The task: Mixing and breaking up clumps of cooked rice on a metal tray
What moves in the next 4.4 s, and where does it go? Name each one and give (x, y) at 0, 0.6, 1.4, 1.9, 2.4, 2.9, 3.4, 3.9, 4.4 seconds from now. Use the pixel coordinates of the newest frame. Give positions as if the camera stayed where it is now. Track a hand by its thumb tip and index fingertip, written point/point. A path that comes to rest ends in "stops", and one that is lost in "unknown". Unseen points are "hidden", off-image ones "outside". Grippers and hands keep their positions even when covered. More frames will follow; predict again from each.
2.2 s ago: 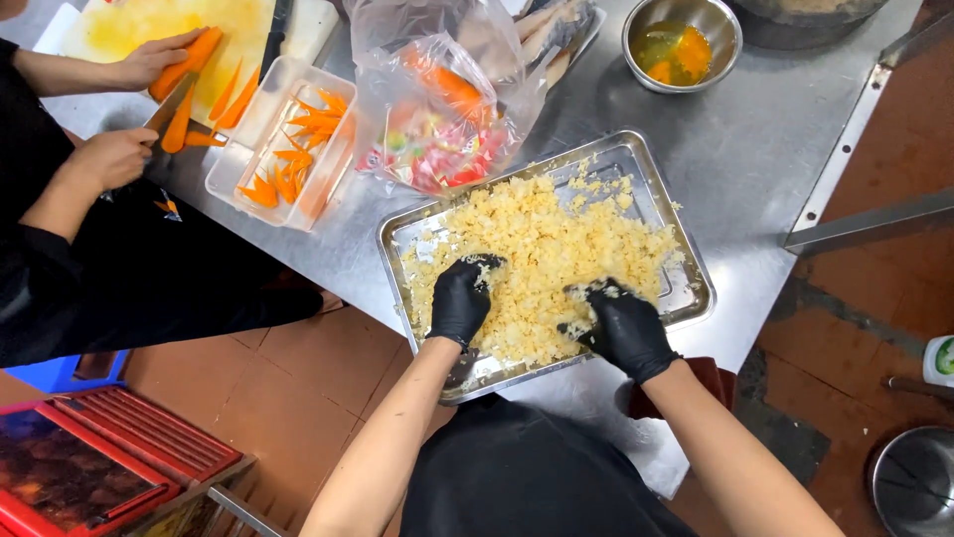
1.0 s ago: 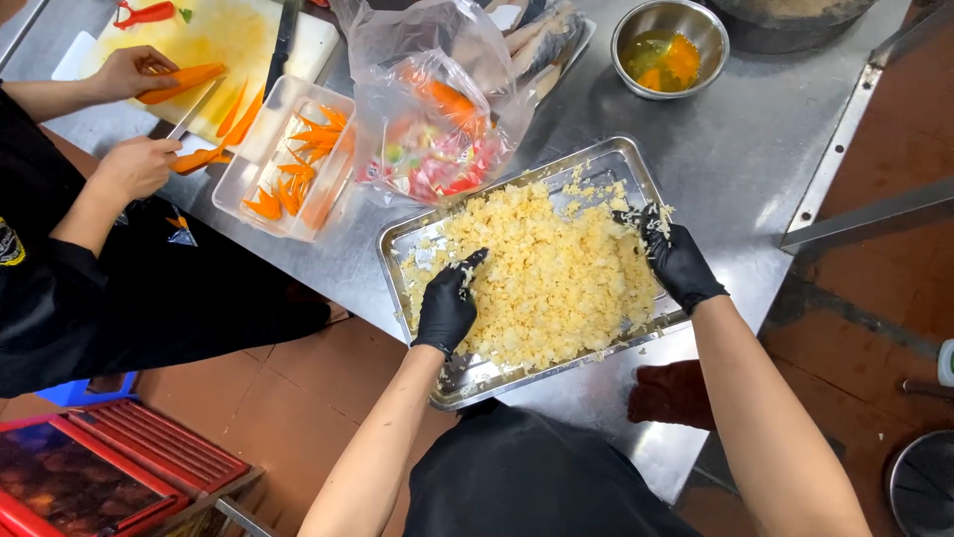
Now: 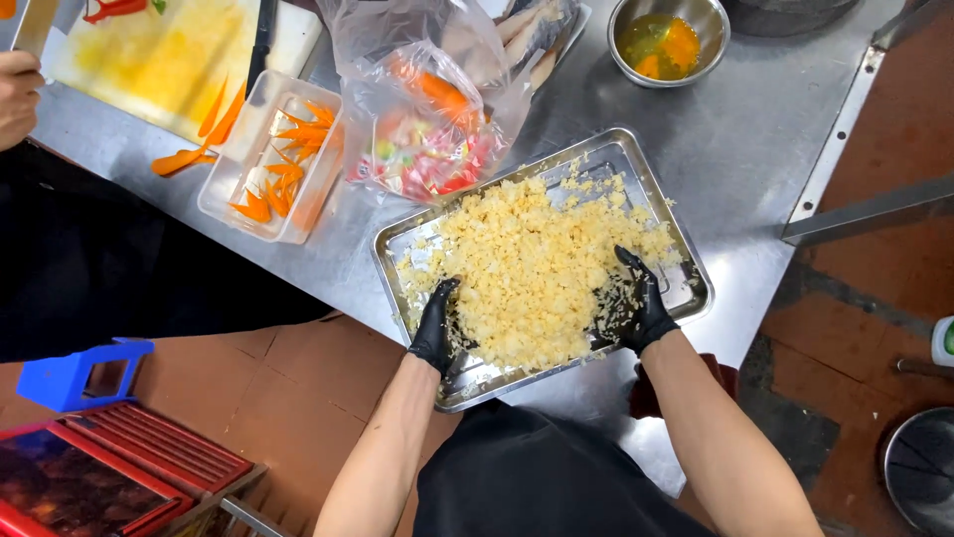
left hand: (448, 275)/(460, 284) (442, 266)/(456, 273) (527, 342)/(513, 265) (497, 346)/(505, 290) (538, 352)/(530, 286) (489, 313)/(515, 277) (463, 322)/(463, 287) (429, 280)/(404, 262) (437, 220)/(416, 232)
right hand: (616, 244)/(581, 263) (589, 242)/(577, 254) (582, 289)/(601, 226) (603, 351)/(604, 284) (644, 305)/(647, 253) (601, 293)/(608, 282) (651, 259)/(657, 262) (643, 198)/(647, 210) (573, 163)/(573, 163)

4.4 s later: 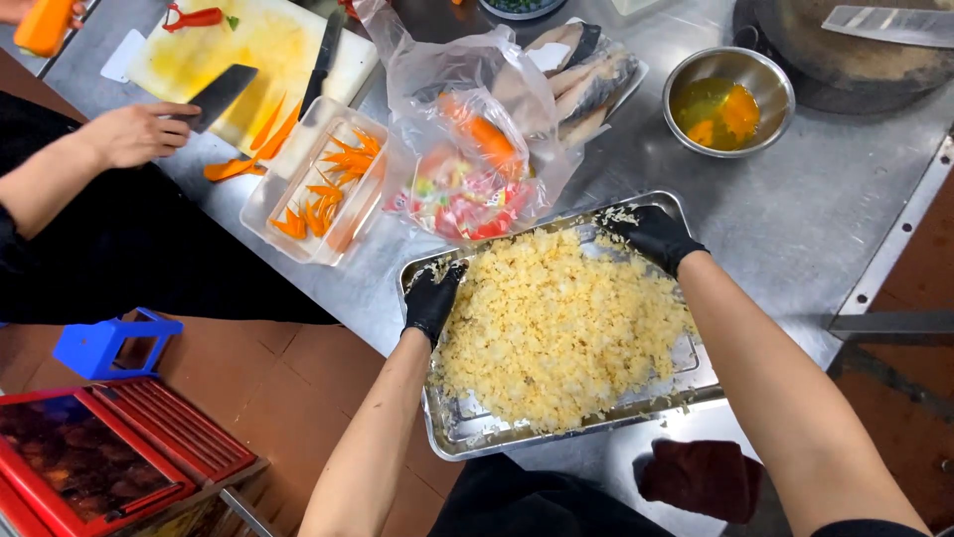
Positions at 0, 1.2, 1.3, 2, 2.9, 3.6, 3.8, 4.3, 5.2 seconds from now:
pile of yellow cooked rice: (559, 325) (558, 344) (554, 357) (545, 353) (549, 347) (554, 344) (551, 338) (557, 341) (570, 333)
left hand: (465, 267)/(443, 273) (521, 396)/(526, 368) (503, 378)/(506, 350) (458, 388)/(455, 362) (453, 368)/(423, 360) (496, 331)/(484, 326) (512, 328)/(492, 320) (483, 329)/(471, 321) (507, 379)/(522, 328)
right hand: (611, 230)/(611, 227) (562, 360)/(552, 329) (579, 321)/(566, 293) (577, 261)/(592, 261) (640, 306)/(637, 279) (617, 296)/(601, 308) (577, 293)/(579, 305) (602, 346)/(657, 283) (629, 374)/(641, 326)

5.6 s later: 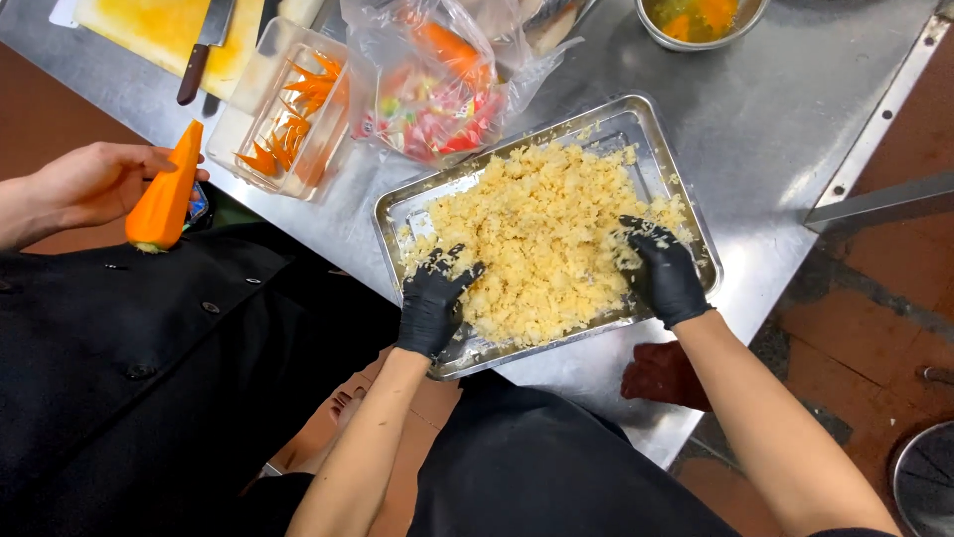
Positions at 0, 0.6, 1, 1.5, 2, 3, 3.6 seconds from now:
pile of yellow cooked rice: (543, 239) (541, 236) (544, 225) (543, 235) (547, 233) (568, 229) (583, 240)
left hand: (456, 300)/(478, 266) (449, 301)/(466, 259) (518, 322)/(534, 270) (475, 284)/(490, 247) (532, 279)/(529, 233) (485, 226)/(503, 223) (495, 196)/(534, 198)
right hand: (629, 273)/(618, 235) (646, 252)/(649, 219) (583, 293)/(577, 247) (624, 246)/(639, 207) (596, 253)/(604, 210) (501, 290)/(503, 260) (535, 266)/(556, 207)

